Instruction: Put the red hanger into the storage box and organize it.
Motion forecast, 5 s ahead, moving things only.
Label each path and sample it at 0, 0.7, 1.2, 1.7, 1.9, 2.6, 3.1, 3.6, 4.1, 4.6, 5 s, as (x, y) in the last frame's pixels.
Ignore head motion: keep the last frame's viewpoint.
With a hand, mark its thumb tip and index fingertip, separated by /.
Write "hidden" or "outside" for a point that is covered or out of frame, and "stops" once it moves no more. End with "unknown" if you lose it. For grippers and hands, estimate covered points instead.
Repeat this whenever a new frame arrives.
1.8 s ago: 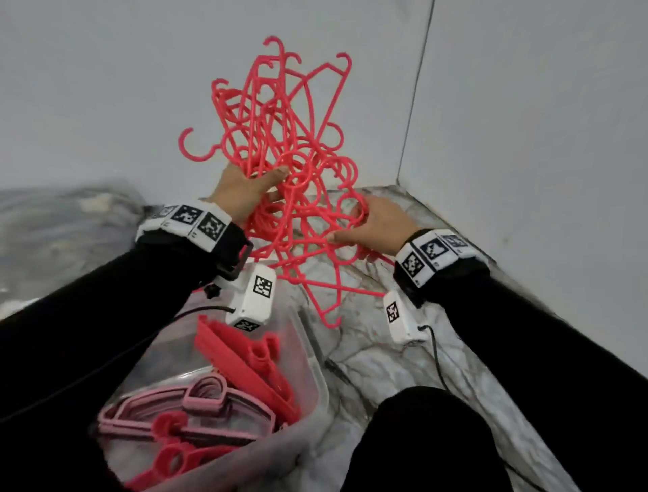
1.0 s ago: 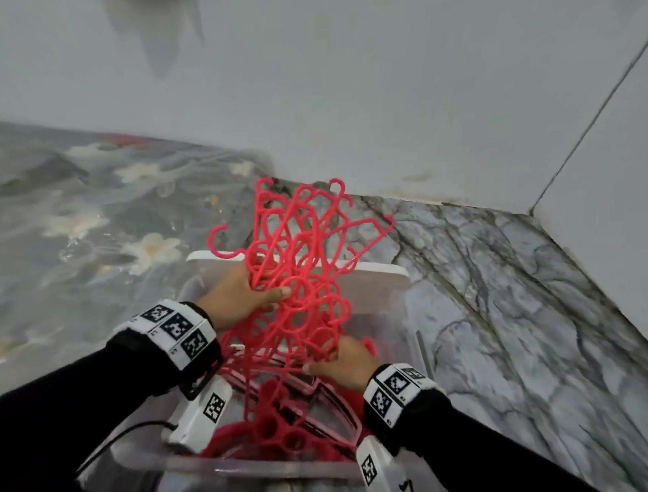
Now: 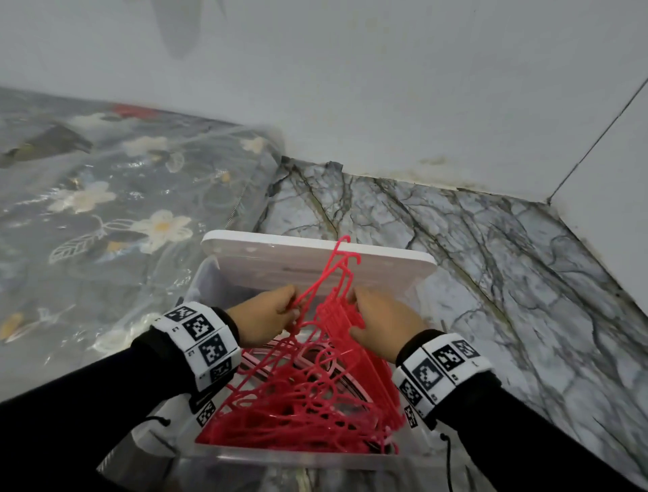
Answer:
tangled bunch of red hangers: (309, 375) (306, 392) (295, 397) (294, 394) (289, 396) (297, 400) stops
thin red hanger: (309, 304) (300, 312) (286, 296) (280, 291) (275, 284) (272, 329) (271, 324) stops
left hand: (298, 308)/(300, 309) (286, 304)/(304, 306) (279, 288)/(290, 287) (272, 273)/(281, 279) (265, 269)/(274, 276) (309, 303)/(306, 297) (300, 340)/(305, 335) (281, 358)/(291, 357) (282, 347)/(291, 360) (277, 340)/(286, 340) (270, 340)/(284, 346)
right hand: (350, 321)/(349, 299) (334, 362)/(326, 342) (334, 381)/(319, 384) (339, 368)/(328, 370) (346, 362)/(337, 364) (339, 333)/(328, 333) (325, 323)/(311, 321) (348, 334)/(342, 320) (321, 347)/(315, 336) (332, 323)/(322, 326) (321, 341)/(308, 339)

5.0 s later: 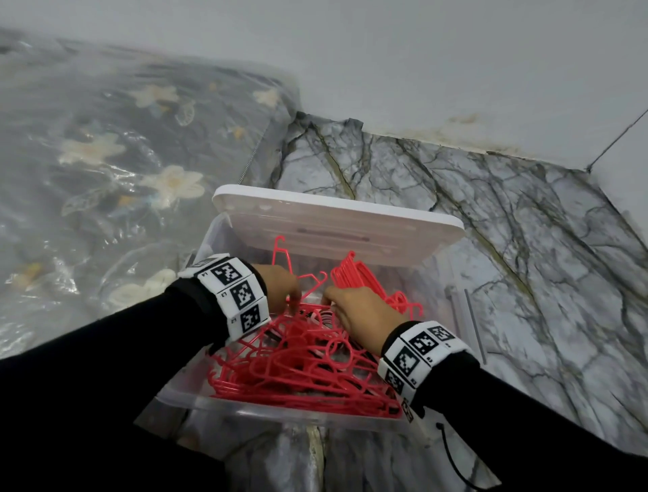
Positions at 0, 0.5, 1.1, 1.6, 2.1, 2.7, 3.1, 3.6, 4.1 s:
red hanger with ring neck: hidden hidden hidden (287, 287) (300, 271) (318, 229) (335, 226) (341, 259) (318, 247)
left hand: (284, 302)/(298, 308) (295, 316)/(302, 310) (291, 290)/(298, 299) (271, 265)/(272, 271) (286, 252)/(294, 261) (305, 207)/(315, 213) (317, 212)/(326, 213) (324, 222)/(321, 206) (310, 221)/(299, 228)
right hand: (337, 304)/(324, 302) (328, 303)/(308, 295) (344, 280)/(334, 269) (353, 361)/(357, 344) (348, 375)/(352, 360) (379, 314)/(375, 313) (357, 251)/(354, 248) (366, 263)/(364, 261) (384, 286)/(389, 299)

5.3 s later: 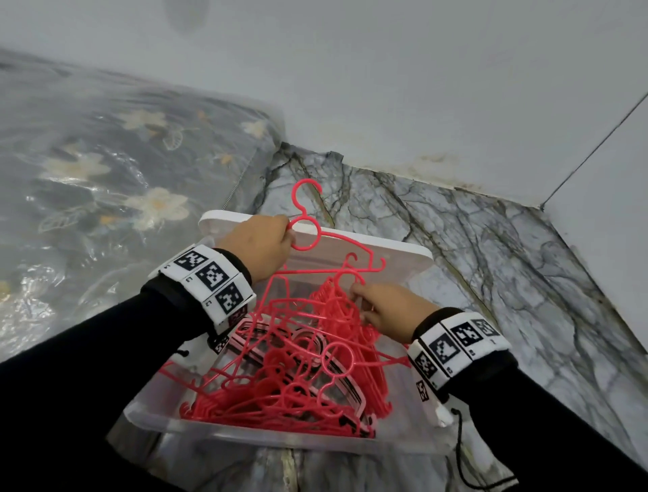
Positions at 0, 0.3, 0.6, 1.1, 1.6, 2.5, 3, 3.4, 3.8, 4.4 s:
red hanger with ring neck: (304, 249) (300, 228) (299, 234) (301, 246) (321, 254) (311, 248) (317, 249) (318, 251) (316, 252) (326, 266)
red hanger with ring neck: (339, 314) (348, 290) (333, 322) (321, 300) (332, 287) (312, 253) (313, 257) (313, 261) (313, 260) (330, 271)
red hanger with ring neck: hidden hidden hidden hidden hidden (320, 283) (322, 287) (321, 284) (320, 286) (347, 282)
left hand: (292, 226)/(283, 234) (285, 207)/(277, 221) (283, 212)/(282, 223) (287, 221)/(285, 232) (318, 239)/(304, 252) (302, 222)/(292, 232) (301, 236)/(291, 245) (300, 237)/(294, 239) (291, 235)/(287, 253) (314, 255)/(307, 264)
right hand: (362, 312)/(351, 305) (375, 282)/(367, 280) (357, 309)/(340, 309) (348, 286)/(334, 285) (360, 276)/(343, 275) (389, 275)/(396, 275) (378, 272)/(391, 256) (392, 255)/(400, 244) (393, 248)/(394, 248) (415, 225)/(412, 221)

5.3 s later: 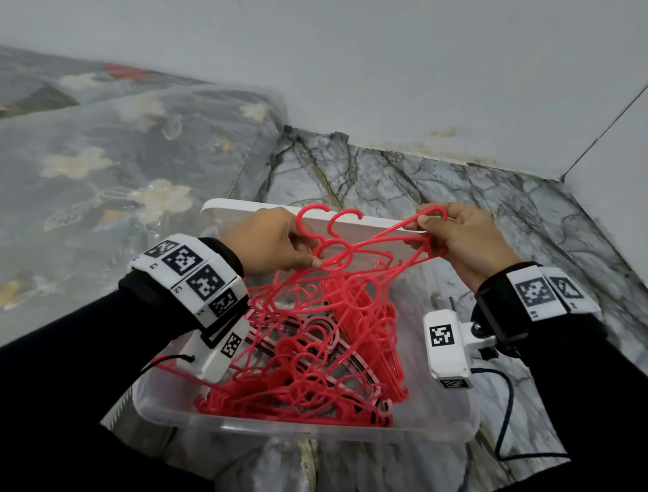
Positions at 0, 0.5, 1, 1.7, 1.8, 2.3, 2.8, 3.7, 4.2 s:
red hanger with ring neck: (332, 264) (330, 269) (330, 267) (338, 257) (333, 259) (328, 260) (323, 255) (340, 256) (343, 244)
red hanger with ring neck: (336, 269) (334, 273) (333, 271) (342, 264) (337, 264) (332, 265) (328, 259) (348, 256) (351, 246)
red hanger with ring neck: (359, 269) (368, 273) (365, 268) (361, 307) (362, 312) (346, 329) (354, 333) hidden hidden
left hand: (322, 264)/(319, 259) (319, 271)/(310, 266) (320, 267)/(309, 264) (330, 240)/(322, 242) (326, 238)/(316, 244) (320, 236)/(312, 239) (323, 230)/(311, 236) (302, 221)/(303, 237) (334, 225)/(325, 235)
right hand: (419, 218)/(416, 213) (430, 217)/(426, 212) (429, 211)/(428, 206) (399, 233)/(398, 224) (390, 236)/(393, 224) (360, 254)/(358, 260) (363, 263)/(364, 258) (393, 240)/(385, 239) (385, 240)/(376, 224)

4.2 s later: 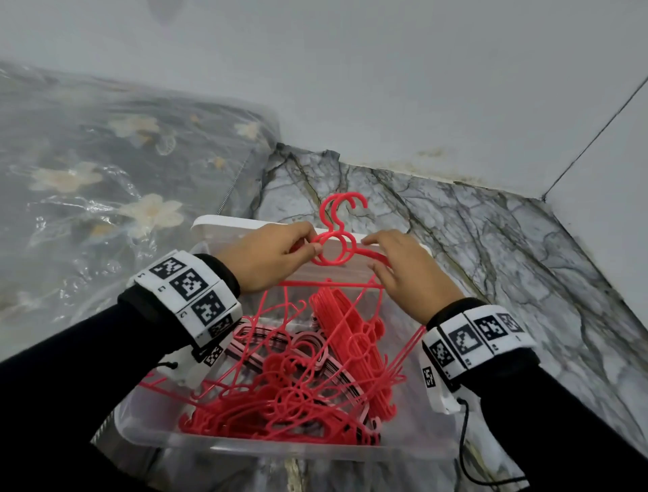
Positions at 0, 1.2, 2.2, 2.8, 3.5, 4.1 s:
red hanger with ring neck: (330, 262) (331, 267) (319, 232) (306, 228) (322, 248) (335, 267)
red hanger with ring neck: (338, 264) (334, 269) (321, 234) (308, 230) (324, 250) (337, 267)
left hand: (322, 243)/(313, 253) (350, 279)/(332, 261) (315, 224)/(312, 222) (305, 218)/(298, 218) (324, 239)/(312, 245) (337, 250)/(319, 256)
right hand: (371, 258)/(362, 242) (368, 272)/(368, 266) (352, 313)/(346, 310) (343, 329)/(342, 327) (345, 285)/(340, 285) (365, 259)/(363, 257)

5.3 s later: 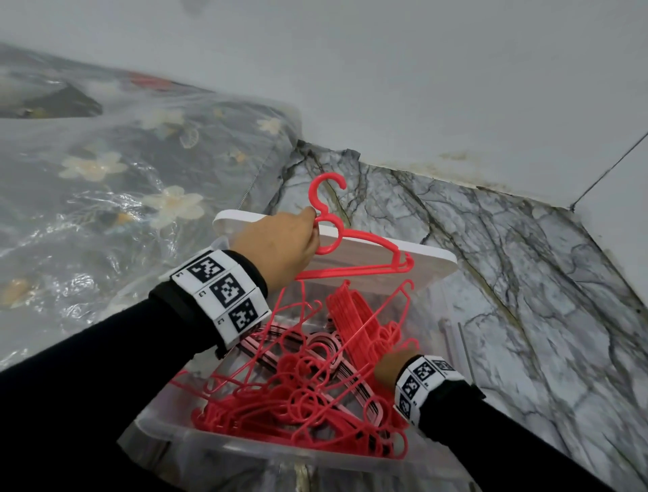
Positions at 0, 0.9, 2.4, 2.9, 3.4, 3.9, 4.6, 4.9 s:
red hanger with ring neck: (326, 249) (322, 210) (323, 233) (323, 226) (324, 208) (317, 207) (340, 281) (329, 275)
red hanger with ring neck: (328, 251) (324, 213) (325, 235) (325, 229) (326, 210) (319, 209) (342, 283) (331, 277)
red hanger with ring neck: hidden hidden (291, 363) (296, 330) (333, 313) (332, 328) (345, 291) (332, 279)
left hand: (318, 220)/(306, 221) (308, 203)/(311, 201) (321, 219)/(303, 221) (324, 210)/(300, 215) (321, 193)/(300, 195) (312, 196)/(294, 197) (350, 273)/(327, 261) (331, 252)/(314, 247)
right hand: (389, 388)/(388, 387) (371, 316)/(373, 313) (296, 362)/(287, 359) (334, 298)/(312, 304) (374, 263)/(353, 269) (363, 291)/(355, 292) (377, 242)/(373, 234) (370, 287)/(377, 271)

